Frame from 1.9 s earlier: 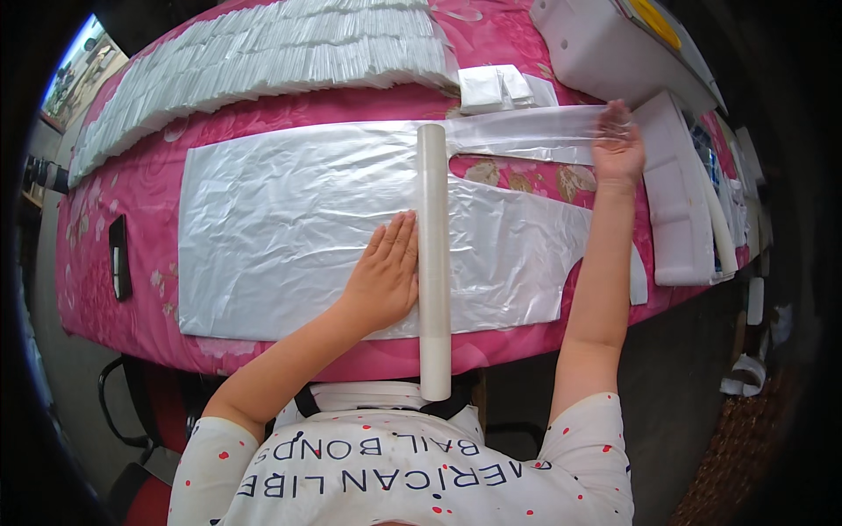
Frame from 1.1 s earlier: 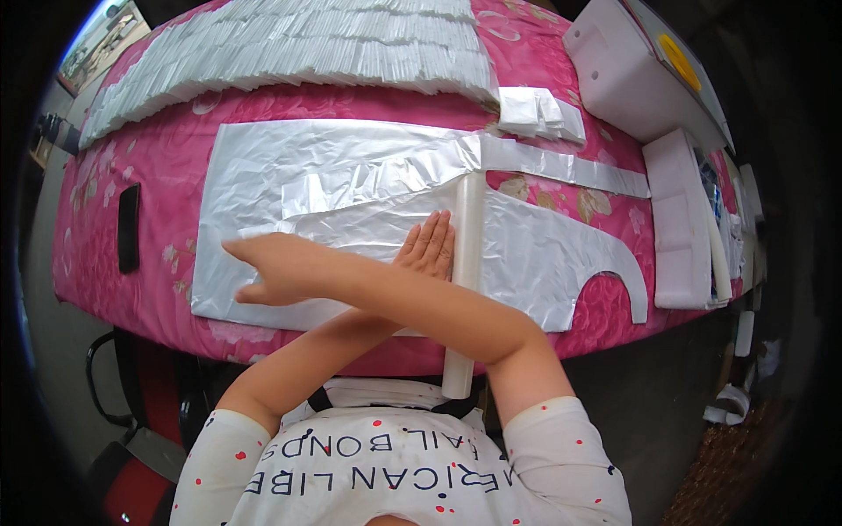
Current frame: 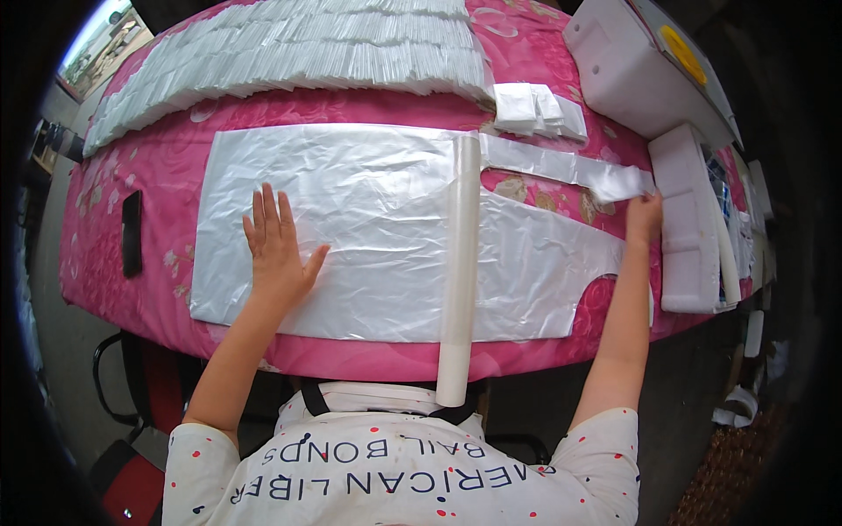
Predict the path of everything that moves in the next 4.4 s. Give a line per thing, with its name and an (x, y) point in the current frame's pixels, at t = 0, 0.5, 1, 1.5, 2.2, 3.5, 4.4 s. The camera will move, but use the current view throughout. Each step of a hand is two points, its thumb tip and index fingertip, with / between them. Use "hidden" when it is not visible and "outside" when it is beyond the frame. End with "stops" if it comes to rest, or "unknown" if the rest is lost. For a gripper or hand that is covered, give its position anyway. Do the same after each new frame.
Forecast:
cream-colored roller tube: (460, 267) (457, 269) (333, 261) (250, 252) (255, 253) (352, 253) (345, 313)
white plastic apron: (375, 234) (369, 230) (290, 235) (258, 240) (283, 213) (370, 217) (371, 277)
left hand: (316, 240)/(280, 191) (424, 151)/(441, 166) (241, 195)/(267, 186) (217, 331)/(209, 309) (237, 378)/(293, 342) (349, 381)/(368, 319) (307, 368)/(315, 378)
right hand: (639, 191)/(652, 189) (464, 331)/(461, 280) (286, 391)/(256, 355) (233, 277)/(217, 252) (225, 223)/(236, 177) (328, 205)/(347, 172) (457, 174)/(448, 175)

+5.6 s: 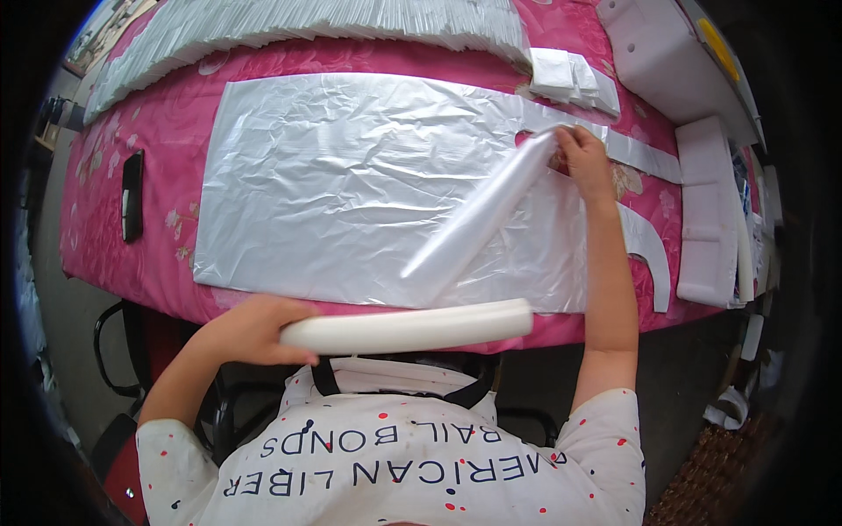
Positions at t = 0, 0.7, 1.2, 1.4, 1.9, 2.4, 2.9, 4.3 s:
cream-colored roller tube: (401, 330) (432, 245) (432, 249) (514, 201) (450, 251) (467, 120) (467, 133) (467, 133)
white plastic apron: (482, 213) (449, 191) (433, 190) (430, 205) (427, 211) (425, 226) (423, 247) (430, 199)
left hand: (313, 367)/(322, 323) (413, 355)/(438, 289) (427, 357)/(445, 291) (428, 359)/(451, 293) (410, 353)/(445, 309) (396, 353)/(428, 322) (390, 337)/(419, 316) (417, 258)/(426, 208)
right hand: (557, 130)/(553, 134) (484, 119)/(483, 123) (446, 269)/(438, 226) (523, 222)/(530, 185) (469, 270)/(455, 238) (474, 133)/(468, 101) (448, 285)/(421, 260) (447, 240)/(434, 203)

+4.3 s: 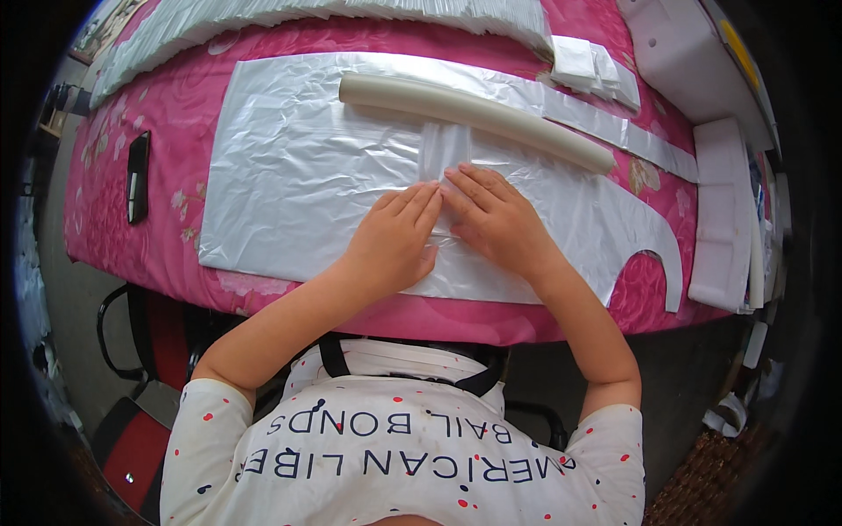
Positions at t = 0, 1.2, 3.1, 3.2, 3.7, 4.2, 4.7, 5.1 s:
white plastic apron: (445, 184) (430, 199) (332, 295) (346, 287) (579, 62) (563, 76) (560, 68) (564, 69)
left hand: (429, 244)/(439, 193) (410, 210)/(387, 159) (327, 306)/(328, 292) (336, 297)/(337, 277) (544, 88)/(524, 78) (571, 89)/(543, 85) (570, 88)/(543, 77) (572, 82)/(540, 70)
right hand: (461, 227)/(449, 188) (452, 203)/(461, 223) (359, 293)/(357, 284) (373, 284)/(372, 276) (587, 61)/(590, 61) (625, 84)/(630, 104) (587, 57)/(592, 70) (628, 66)/(626, 64)

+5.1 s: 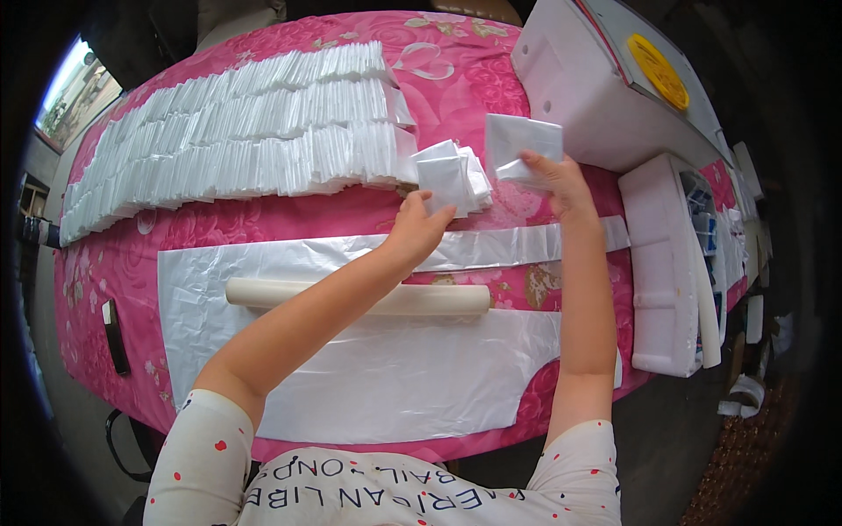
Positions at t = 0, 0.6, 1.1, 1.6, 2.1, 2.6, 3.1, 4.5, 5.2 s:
stack of folded white plastic aprons: (474, 174) (459, 175) (414, 294) (360, 397) (358, 369) (357, 390) (359, 392) (366, 389) (353, 382)
left hand: (451, 205)/(424, 191) (467, 196)/(444, 195) (427, 344)/(385, 263) (375, 430)/(327, 346) (368, 409)/(322, 332) (370, 421)/(333, 345) (381, 420)/(325, 340) (373, 414)/(313, 344) (371, 398)/(316, 337)
right hand: (519, 155)/(521, 146) (456, 184)/(460, 171) (412, 326)/(442, 261) (364, 407)/(384, 335) (393, 403)/(398, 373) (459, 384)/(460, 375) (401, 390)/(357, 348) (370, 409)/(390, 330) (358, 422)/(344, 355)

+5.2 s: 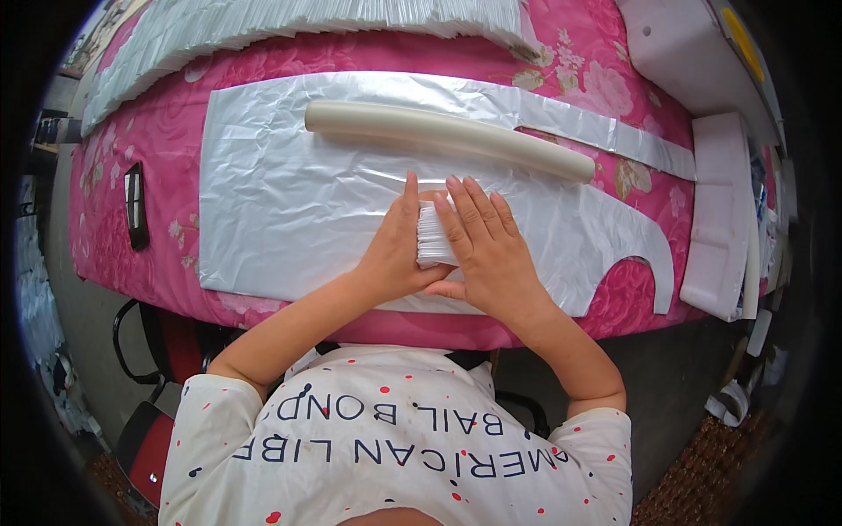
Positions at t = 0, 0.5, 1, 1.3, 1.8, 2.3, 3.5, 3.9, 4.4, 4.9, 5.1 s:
stack of folded white plastic aprons: (441, 233) (460, 244) (459, 247) (458, 249) (475, 251) (491, 248) outside outside stops
left hand: (448, 262)/(411, 171) (441, 266)/(435, 202) (440, 271)/(442, 221) (433, 273)/(430, 213) (445, 316)/(445, 252) (456, 323)/(469, 254) (408, 283)/(428, 233) (399, 277)/(414, 227) (402, 272)/(417, 229) (401, 265)/(418, 228) (402, 262)/(417, 228)
right hand: (432, 287)/(441, 196) (468, 265)/(496, 181) (467, 260)/(484, 191) (469, 262)/(475, 207) (488, 243)/(480, 201) (522, 250)/(506, 249) outside outside outside outside outside

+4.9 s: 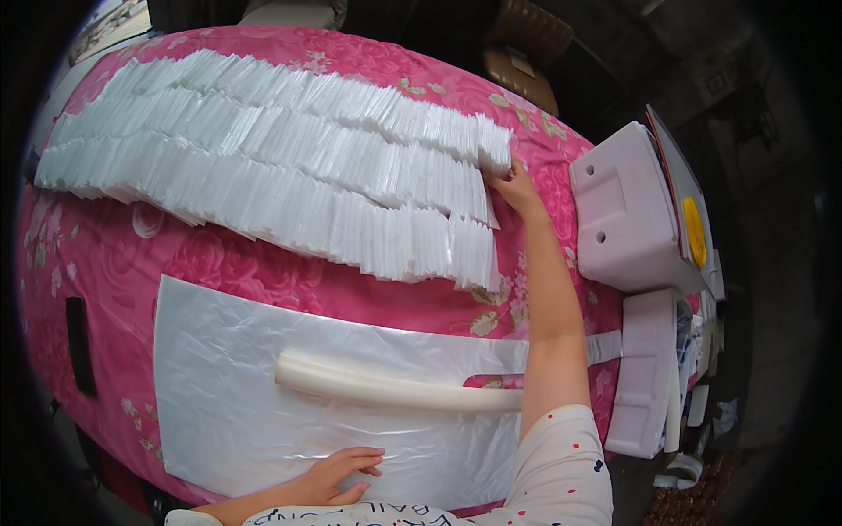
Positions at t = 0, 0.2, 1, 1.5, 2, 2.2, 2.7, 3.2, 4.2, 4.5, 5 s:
cream-colored roller tube: (401, 392) (401, 392) (401, 392) (401, 392) (401, 392) (401, 392) (401, 392) (401, 392) (393, 456) (422, 462) (440, 456)
left hand: (367, 487)/(381, 461) (367, 484)/(380, 461) (366, 482)/(380, 457) (366, 481)/(382, 458) (375, 493)/(395, 487) (376, 514)/(397, 509) outside outside (410, 492)/(408, 455) (417, 505)/(430, 471) (448, 498)/(459, 469)
right hand: (485, 175)/(490, 152) (502, 179)/(497, 150) (488, 104)/(487, 110) (533, 144)/(516, 147) (515, 224)/(515, 197) outside unknown

